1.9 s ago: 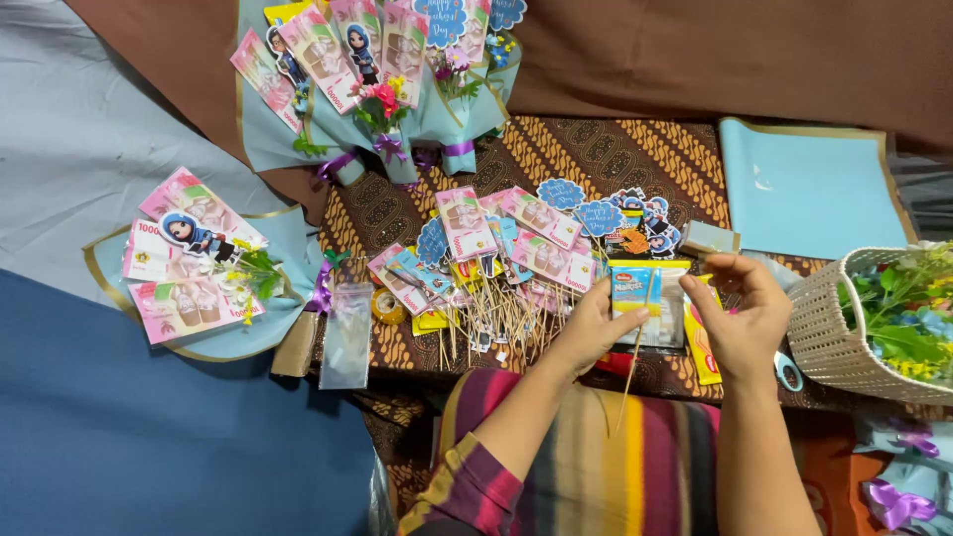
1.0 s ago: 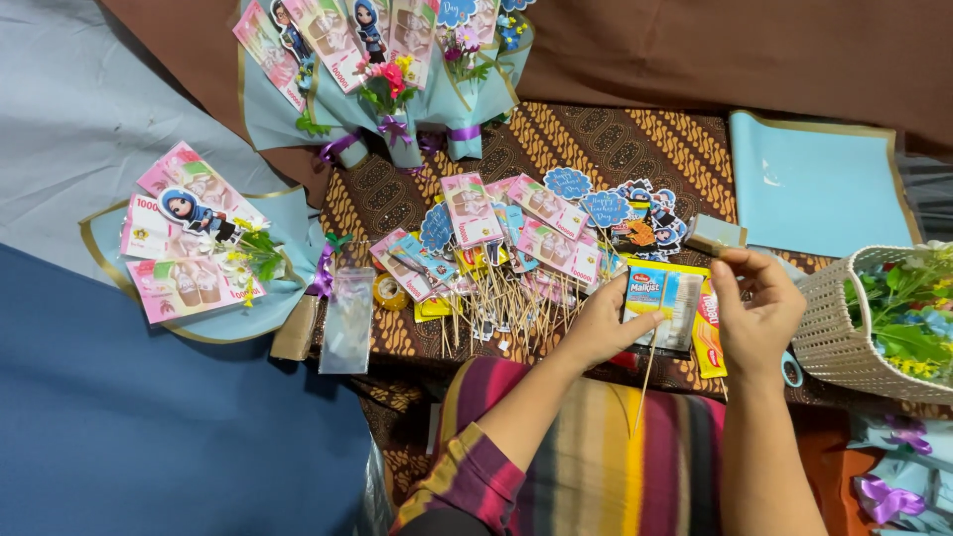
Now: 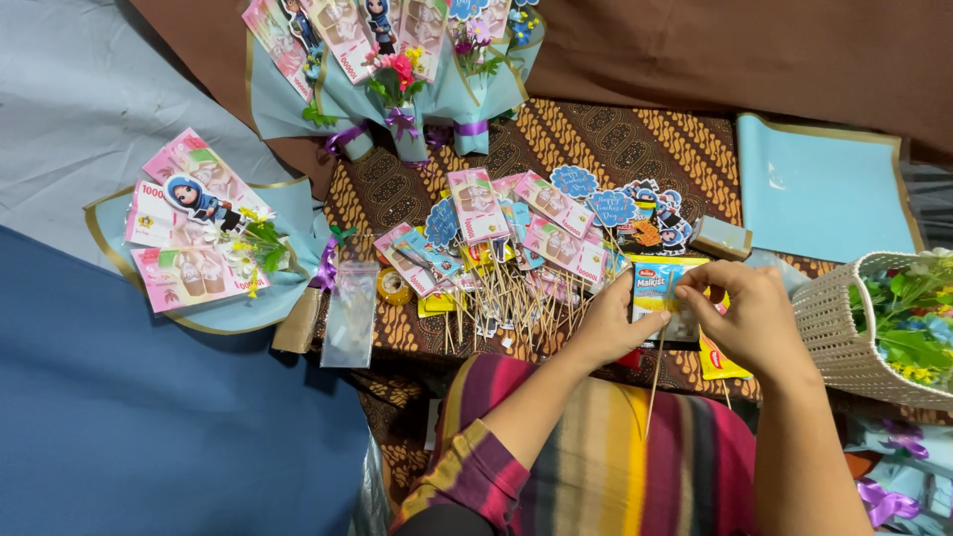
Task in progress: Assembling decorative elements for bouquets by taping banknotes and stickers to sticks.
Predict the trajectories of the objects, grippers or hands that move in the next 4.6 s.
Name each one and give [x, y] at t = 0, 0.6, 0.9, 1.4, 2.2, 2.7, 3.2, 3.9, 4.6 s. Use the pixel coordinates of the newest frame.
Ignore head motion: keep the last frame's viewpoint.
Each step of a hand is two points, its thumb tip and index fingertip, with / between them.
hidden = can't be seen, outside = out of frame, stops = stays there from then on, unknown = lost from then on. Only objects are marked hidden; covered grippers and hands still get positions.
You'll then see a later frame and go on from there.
Malkist cracker packet: [667, 299] [664, 300] [662, 297] [661, 297] [666, 294] [676, 302] [659, 292] [654, 286] [663, 276]
bamboo skewer: [658, 359] [662, 359] [660, 358] [660, 359] [666, 351] [663, 358] [640, 342] [642, 345] [651, 340]
left hand: [666, 314]/[664, 283] [667, 313]/[665, 283] [665, 312]/[657, 289] [665, 311]/[660, 284] [669, 310]/[661, 282] [669, 320]/[673, 281] [656, 269]/[651, 283] [643, 264]/[644, 285] [663, 272]/[656, 273]
right hand: [683, 290]/[683, 294] [675, 286]/[679, 292] [674, 288]/[677, 290] [667, 289]/[670, 290] [676, 288]/[691, 228] [680, 294]/[687, 285] [653, 282]/[668, 288] [655, 281]/[667, 298] [669, 264]/[669, 272]

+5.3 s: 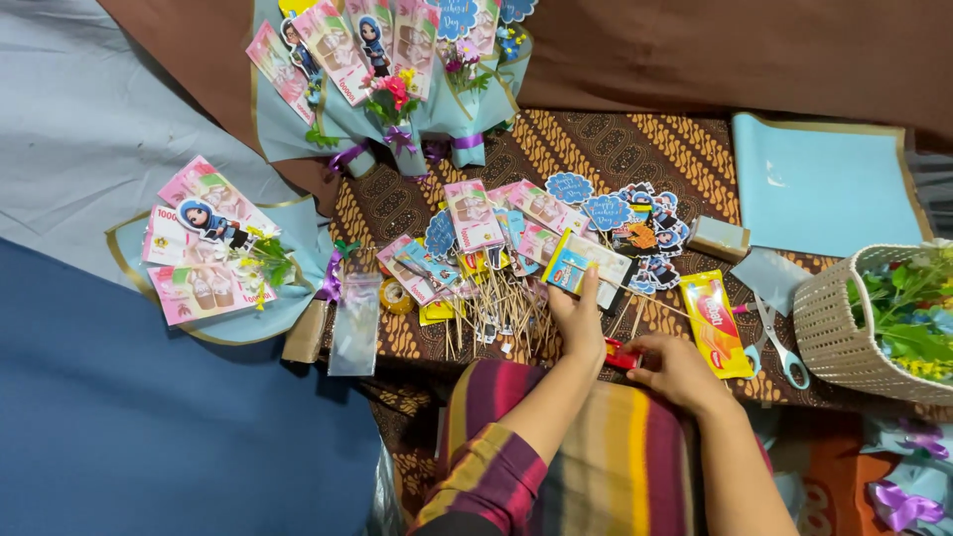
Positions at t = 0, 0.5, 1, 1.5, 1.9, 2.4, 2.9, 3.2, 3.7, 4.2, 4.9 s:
Malkist cracker packet: [587, 270] [615, 276] [612, 275] [614, 276] [612, 275] [612, 244] [651, 281] [653, 284] [653, 283] [646, 282] [641, 276]
bamboo skewer: [637, 293] [647, 302] hidden hidden hidden [661, 296] [653, 338] [651, 340] [651, 343] [650, 341] [644, 337]
left hand: [594, 273]/[574, 263] [628, 286]/[606, 279] [626, 281]/[602, 275] [626, 281]/[601, 275] [623, 281]/[599, 275] [624, 262]/[598, 278] [641, 292]/[648, 275] [639, 296]/[649, 273] [638, 302]/[648, 273] [635, 302]/[646, 273] [641, 298]/[637, 272]
right hand: [629, 376]/[622, 353] [631, 353]/[632, 348] [648, 363]/[648, 362] [649, 376]/[651, 374] [646, 374]/[651, 373] [697, 339]/[694, 335] [667, 290]/[669, 287] [656, 293]/[658, 293] [658, 297]/[653, 300] [647, 297]/[645, 297] [646, 291]/[642, 269]

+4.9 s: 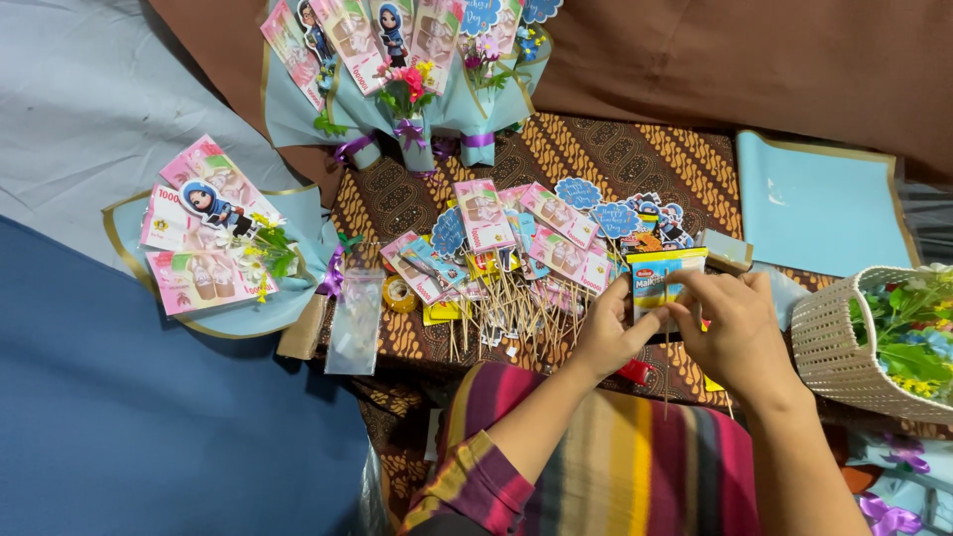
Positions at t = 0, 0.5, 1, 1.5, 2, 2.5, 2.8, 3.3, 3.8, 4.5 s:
Malkist cracker packet: [666, 289] [657, 292] [648, 292] [670, 291] [653, 266] [669, 231] [736, 217] [739, 203] [673, 226] [693, 231]
bamboo skewer: [667, 350] [664, 335] [648, 303] [654, 353] [649, 314] [668, 299] [714, 259] [717, 243] [685, 277] hidden
left hand: [665, 311]/[660, 285] [656, 301]/[656, 279] [646, 289]/[647, 280] [658, 279]/[663, 284] [628, 266]/[627, 264] [604, 247]/[596, 232] [586, 255]/[590, 242] stops
right hand: [672, 304]/[670, 282] [669, 300]/[713, 264] [658, 297]/[687, 278] [662, 302]/[678, 290] [646, 307]/[664, 281] [673, 325]/[663, 313] [704, 281]/[703, 277] [700, 280]/[706, 275] [686, 297]/[688, 292] [667, 259]/[672, 248]

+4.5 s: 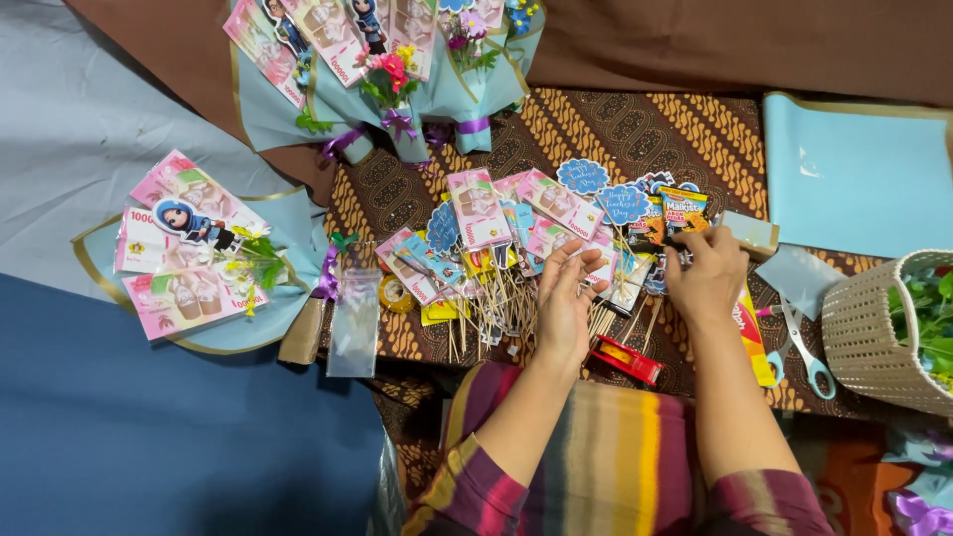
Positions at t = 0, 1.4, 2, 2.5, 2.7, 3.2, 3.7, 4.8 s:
Malkist cracker packet: [628, 280] [687, 279] [657, 274] [652, 272] [647, 272] [646, 282] [645, 286] [653, 297]
bamboo skewer: [654, 319] [694, 317] [676, 302] [677, 292] [682, 291] [673, 290] [736, 326] [810, 327]
left hand: [573, 261]/[578, 244] [670, 307]/[662, 274] [661, 301]/[648, 290] [652, 302]/[673, 283] [643, 304]/[671, 290] [676, 309]/[678, 309] [672, 307]/[675, 309] [656, 307]/[661, 293]
right hand: [671, 252]/[676, 241] [740, 313]/[741, 316] [663, 314]/[673, 320] [687, 316]/[678, 325] [690, 316]/[691, 320] [679, 314]/[684, 322] [703, 318]/[703, 315] [819, 325]/[816, 331]

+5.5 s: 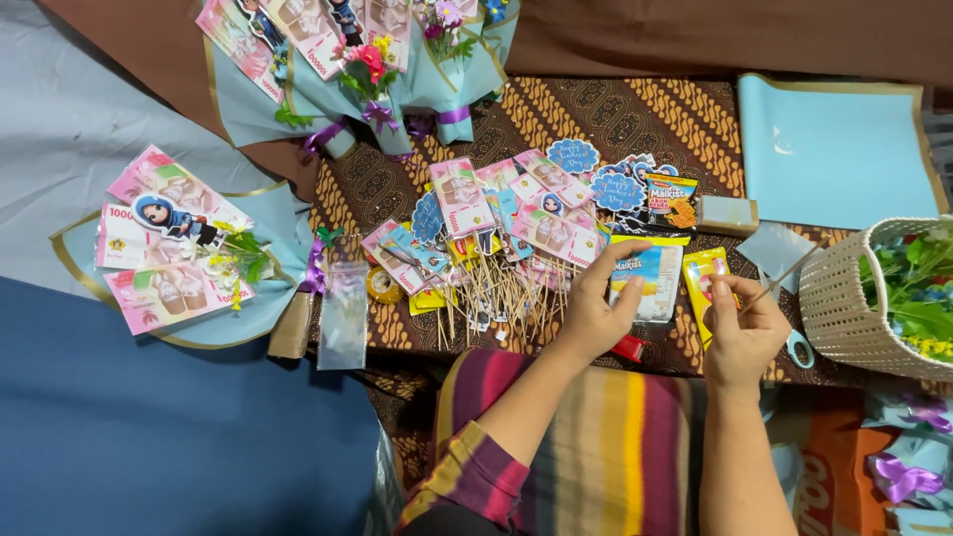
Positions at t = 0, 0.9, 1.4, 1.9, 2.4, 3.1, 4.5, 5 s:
Malkist cracker packet: [646, 277] [649, 278] [649, 281] [639, 272] [642, 269] [619, 255] [583, 233] [586, 233]
bamboo skewer: [771, 286] [827, 369] [814, 357] [678, 266] [651, 267] [655, 262] [683, 283] [653, 275]
left hand: [637, 279]/[645, 248] [639, 279]/[652, 256] [639, 280]/[647, 249] [633, 281]/[624, 217] [634, 286]/[633, 223] [607, 268]/[596, 210] [570, 247]/[537, 208] [578, 239]/[570, 211]
right hand: [719, 283]/[716, 280] [820, 374]/[817, 379] [793, 369]/[798, 362] [668, 269]/[671, 255] [650, 276]/[654, 263] [661, 275]/[657, 263] [689, 287]/[674, 248] [659, 294]/[655, 276]

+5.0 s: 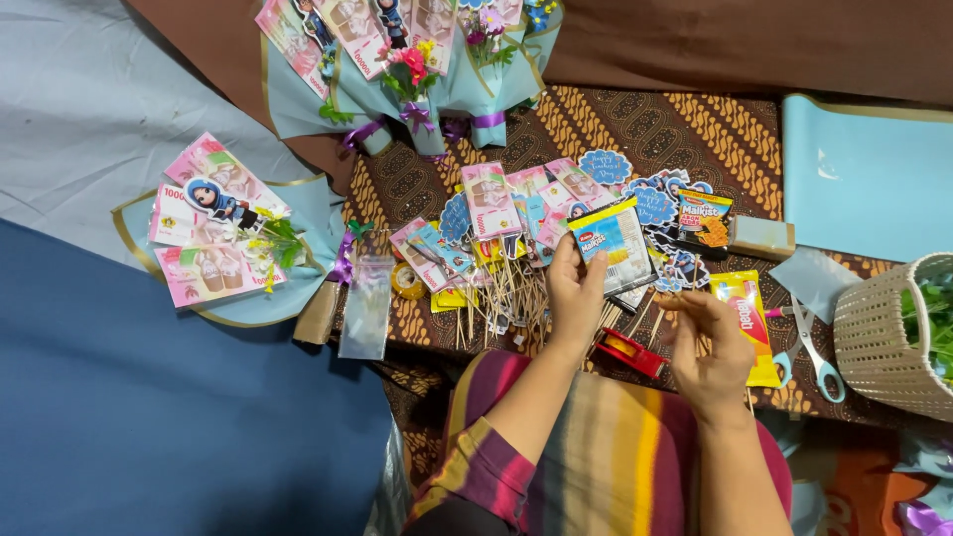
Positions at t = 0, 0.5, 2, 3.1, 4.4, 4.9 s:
Malkist cracker packet: [612, 247] [615, 249] [620, 244] [633, 254] [693, 287] [694, 282]
bamboo skewer: [677, 295] [642, 284] [647, 281] [649, 282] [746, 313] [753, 298]
left hand: [604, 252]/[598, 224] [607, 252]/[610, 236] [609, 256]/[611, 250] [619, 267]/[620, 259] [684, 292]/[688, 282] [664, 297]/[690, 279]
right hand: [683, 314]/[679, 296] [666, 316]/[649, 294] [672, 319]/[655, 294] [673, 314]/[656, 296] [704, 301]/[692, 298] [680, 297]/[688, 298]

